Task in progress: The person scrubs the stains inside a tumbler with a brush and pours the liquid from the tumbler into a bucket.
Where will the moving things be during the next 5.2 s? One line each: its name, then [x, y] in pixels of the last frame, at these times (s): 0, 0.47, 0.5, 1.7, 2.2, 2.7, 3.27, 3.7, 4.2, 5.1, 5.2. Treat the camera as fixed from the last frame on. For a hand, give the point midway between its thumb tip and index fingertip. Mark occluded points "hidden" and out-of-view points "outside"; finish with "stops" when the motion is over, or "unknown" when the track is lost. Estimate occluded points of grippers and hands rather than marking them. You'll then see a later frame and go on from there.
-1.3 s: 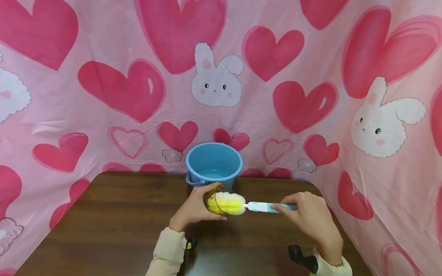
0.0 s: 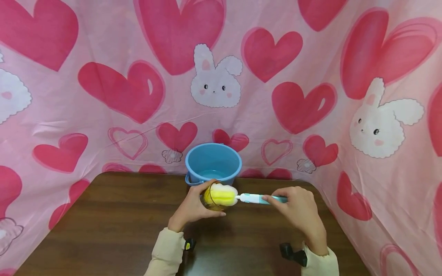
yellow sponge brush with teal handle: [249, 198] [246, 200] [246, 200] [253, 206] [258, 201] [256, 200] [246, 202] [250, 203] [257, 201] stops
left hand: [222, 199] [224, 200] [223, 201] [224, 203] [226, 203] [224, 200] [224, 200] [229, 204] stops
right hand: [268, 201] [267, 203] [267, 203] [273, 210] [280, 204] [277, 203] [265, 205] [269, 205] [277, 205] [282, 204] [282, 205]

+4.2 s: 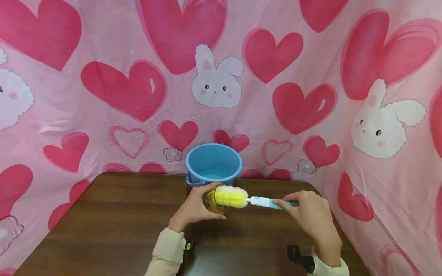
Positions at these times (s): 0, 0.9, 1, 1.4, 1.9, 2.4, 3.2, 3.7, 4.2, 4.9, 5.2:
left hand: [224, 202] [225, 202] [227, 203] [230, 206] [228, 204] [232, 207] [227, 203] [227, 204] [227, 204] [223, 203] [223, 201]

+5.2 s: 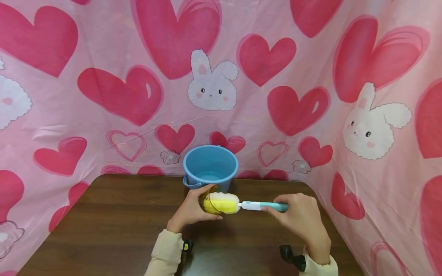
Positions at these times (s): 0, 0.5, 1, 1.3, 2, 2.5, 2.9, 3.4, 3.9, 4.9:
right hand: [270, 211] [269, 205] [263, 205] [259, 206] [267, 208] [275, 205] [266, 204] [262, 204] [259, 205] [268, 209]

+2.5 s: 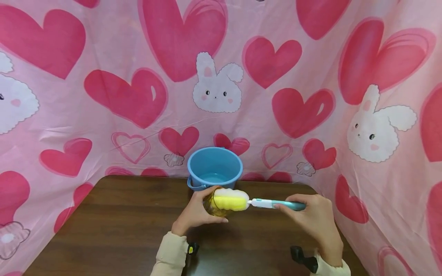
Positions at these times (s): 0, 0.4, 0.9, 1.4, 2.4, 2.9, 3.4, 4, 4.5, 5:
yellow sponge brush with teal handle: [259, 202] [251, 203] [248, 202] [246, 204] [252, 207] [257, 201] [255, 206] [259, 206] [258, 202] [254, 209]
right hand: [281, 208] [272, 207] [267, 207] [265, 207] [273, 212] [279, 206] [277, 212] [281, 210] [280, 209] [276, 215]

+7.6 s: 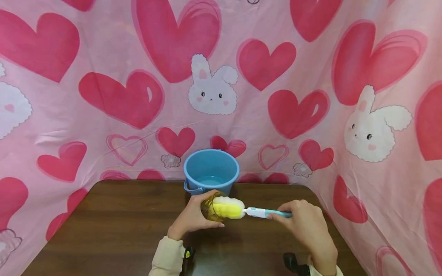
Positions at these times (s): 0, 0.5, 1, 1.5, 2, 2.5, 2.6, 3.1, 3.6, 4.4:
yellow sponge brush with teal handle: [253, 212] [252, 212] [256, 209] [248, 211] [258, 207] [254, 202] [253, 203] [248, 203] [244, 203] [246, 212]
left hand: [222, 211] [224, 213] [226, 214] [230, 217] [228, 215] [223, 206] [224, 206] [223, 204] [222, 204] [222, 210]
right hand: [273, 219] [273, 216] [276, 212] [267, 215] [279, 211] [274, 206] [273, 206] [268, 205] [263, 206] [266, 216]

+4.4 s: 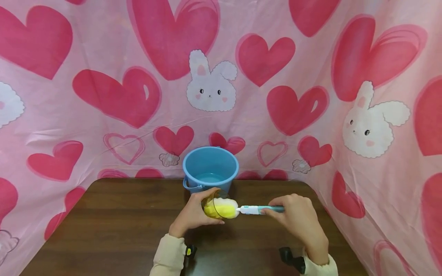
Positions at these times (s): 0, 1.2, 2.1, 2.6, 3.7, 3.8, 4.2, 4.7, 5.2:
amber glass tumbler: [213, 205] [211, 203] [213, 208] [220, 213] [220, 215] [220, 215] [217, 212] [216, 210] [214, 209]
yellow sponge brush with teal handle: [247, 209] [246, 203] [253, 212] [253, 208] [260, 211] [259, 211] [253, 215] [255, 207] [255, 211]
left hand: [222, 208] [221, 205] [223, 210] [230, 218] [230, 223] [230, 223] [227, 216] [227, 215] [223, 212]
right hand: [266, 214] [265, 206] [273, 215] [272, 209] [280, 210] [280, 212] [274, 217] [276, 210] [275, 214]

